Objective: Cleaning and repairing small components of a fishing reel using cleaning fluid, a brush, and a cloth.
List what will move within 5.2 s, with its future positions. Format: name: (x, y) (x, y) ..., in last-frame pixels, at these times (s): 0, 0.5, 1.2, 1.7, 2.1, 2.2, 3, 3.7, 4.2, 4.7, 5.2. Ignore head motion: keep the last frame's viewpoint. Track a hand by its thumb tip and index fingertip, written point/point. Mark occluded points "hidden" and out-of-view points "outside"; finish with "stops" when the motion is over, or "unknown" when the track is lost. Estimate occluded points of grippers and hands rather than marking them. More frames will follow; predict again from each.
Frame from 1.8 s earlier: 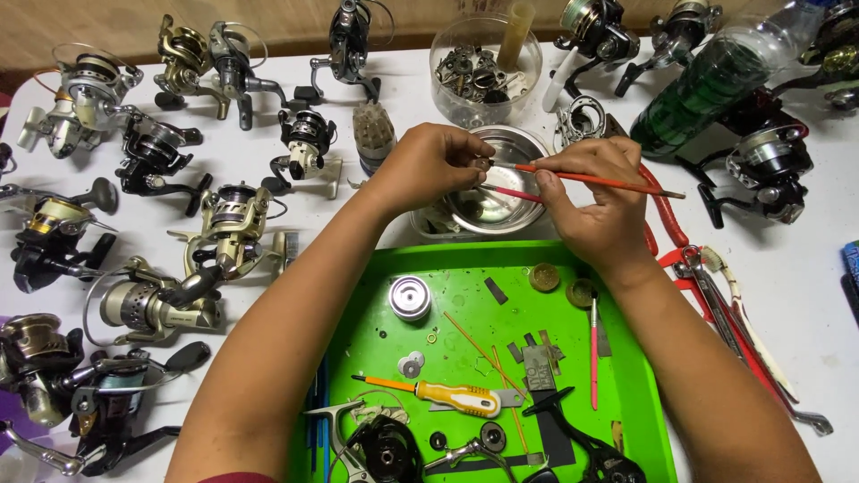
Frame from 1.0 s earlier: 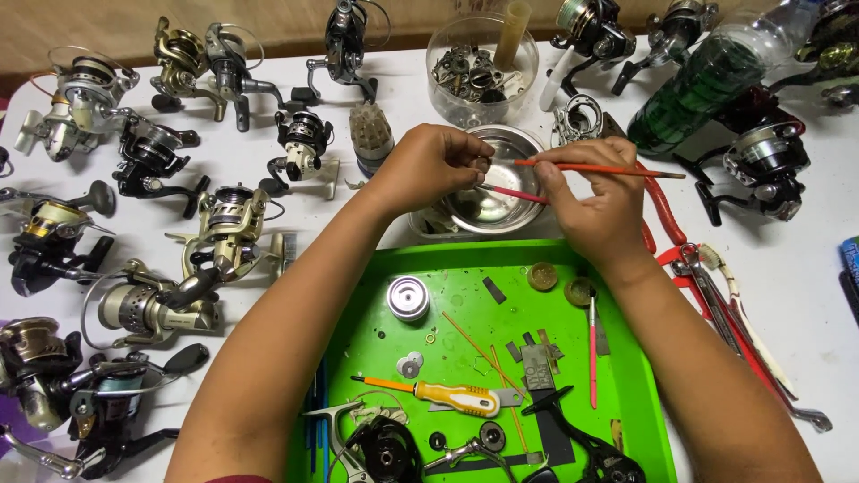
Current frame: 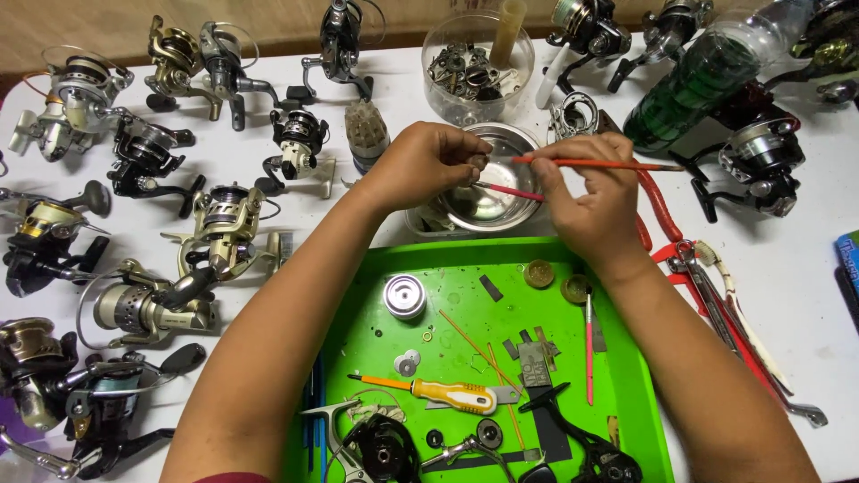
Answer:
orange-red paintbrush: (588, 164) (588, 166) (582, 168) (583, 166) (573, 175) (573, 176) (572, 171) (582, 167) (533, 184) (579, 170) (579, 171)
right hand: (536, 160)/(533, 157) (537, 162)/(533, 159) (531, 166)/(529, 164) (534, 160)/(530, 154) (525, 169)/(523, 164) (521, 176)/(521, 171) (524, 173)/(522, 167) (532, 164)/(530, 162) (503, 198)/(508, 195) (533, 166)/(531, 160) (526, 171)/(526, 169)

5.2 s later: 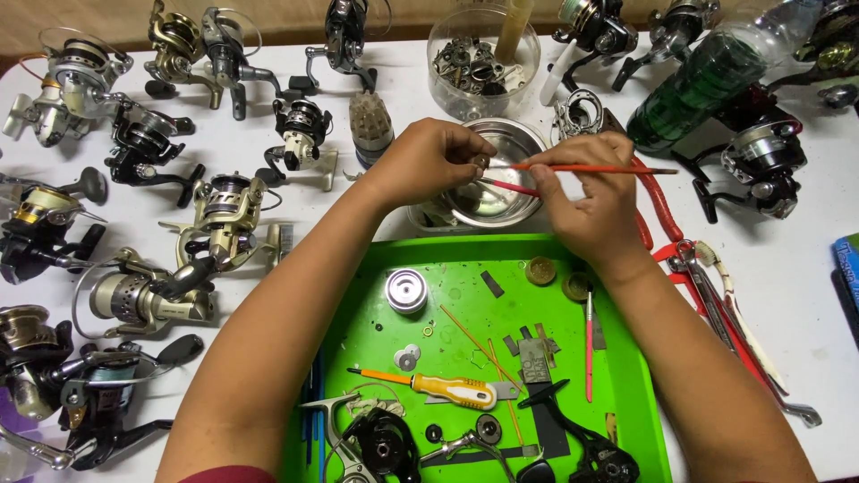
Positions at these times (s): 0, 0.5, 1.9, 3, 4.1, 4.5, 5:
orange-red paintbrush: (585, 168) (585, 172) (576, 177) (567, 168) (583, 174) (572, 175) (574, 169)

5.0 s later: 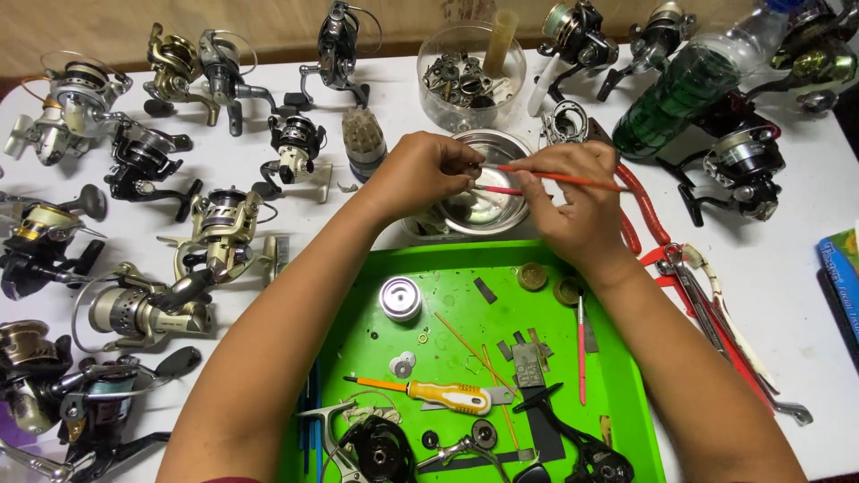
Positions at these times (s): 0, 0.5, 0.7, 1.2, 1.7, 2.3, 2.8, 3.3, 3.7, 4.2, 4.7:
orange-red paintbrush: (558, 177) (558, 178) (560, 180) (566, 174) (568, 173) (566, 179) (564, 175) (564, 173) (570, 167) (531, 183) (556, 181)
right hand: (518, 171)/(514, 166) (513, 175)/(514, 168) (509, 177)/(509, 170) (517, 172)/(517, 167) (521, 170)/(521, 165) (511, 179)/(513, 172) (512, 177)/(512, 173) (512, 176)/(514, 174) (523, 168)/(520, 168) (496, 200)/(500, 199) (509, 178)/(507, 170)

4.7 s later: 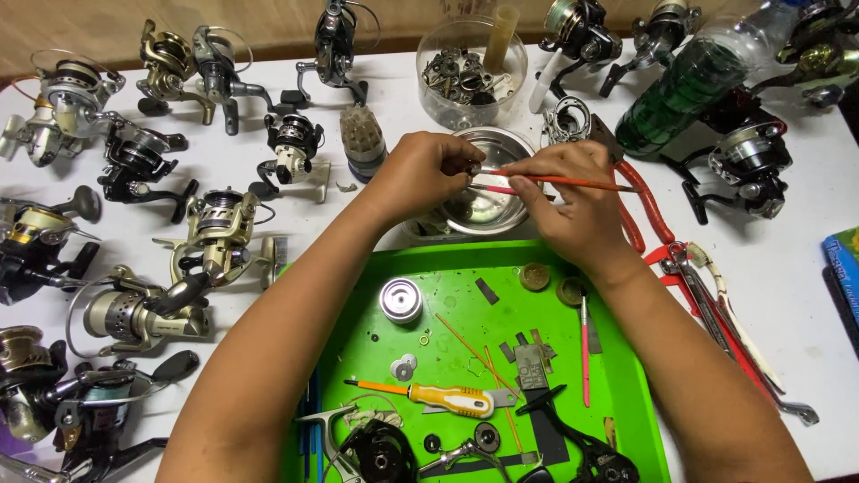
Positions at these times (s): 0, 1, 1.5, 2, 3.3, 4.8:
orange-red paintbrush: (560, 180) (565, 178) (561, 180) (567, 172) (580, 171) (583, 174)
right hand: (512, 177)/(509, 169) (522, 168)/(521, 162) (514, 178)/(514, 169) (522, 172)/(524, 171) (526, 163)/(527, 160) (534, 164)/(530, 160)

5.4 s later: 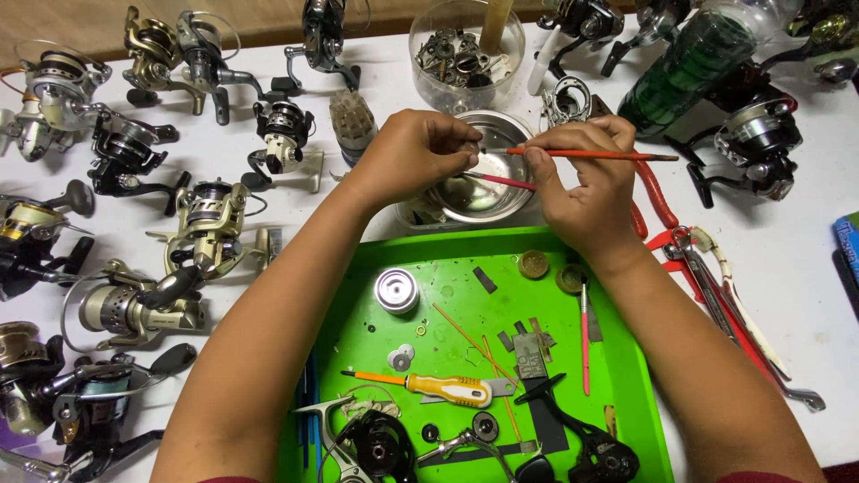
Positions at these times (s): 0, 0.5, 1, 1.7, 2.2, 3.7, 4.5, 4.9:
orange-red paintbrush: (581, 153) (532, 177) (576, 155) (568, 165) (559, 165) (569, 156) stops
right hand: (526, 149)/(529, 148) (489, 187)/(498, 186) (526, 156)/(524, 159) (509, 162)/(511, 159) (512, 161)/(512, 157) (521, 151)/(520, 146) (519, 154)/(517, 152) (517, 156)/(517, 156)

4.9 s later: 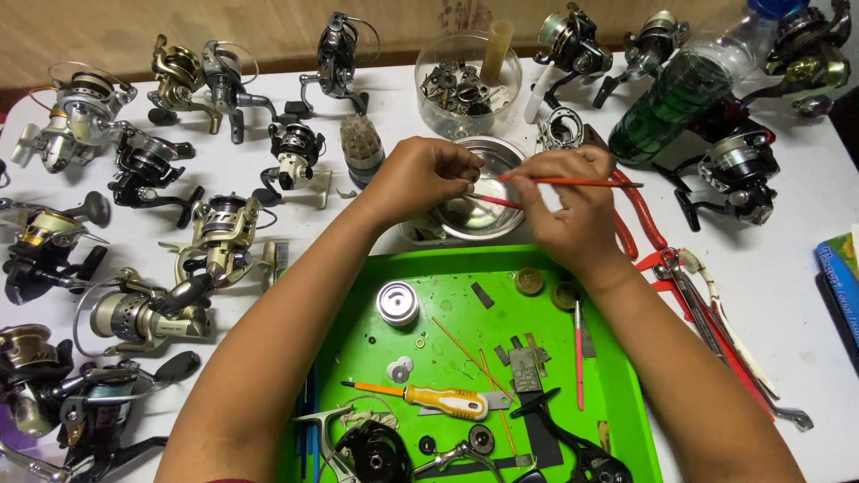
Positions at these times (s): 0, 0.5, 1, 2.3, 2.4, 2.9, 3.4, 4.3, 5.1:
orange-red paintbrush: (564, 181) (571, 177) (566, 175) (561, 179) (560, 181) (557, 176) (538, 188) (520, 170) (488, 207)
right hand: (513, 178)/(513, 178) (521, 171)/(522, 170) (518, 177)/(518, 178) (515, 176)/(516, 173) (511, 180)/(512, 178) (514, 178)/(517, 174) (499, 192)/(503, 171) (541, 137)/(535, 153) (512, 195)/(511, 190)

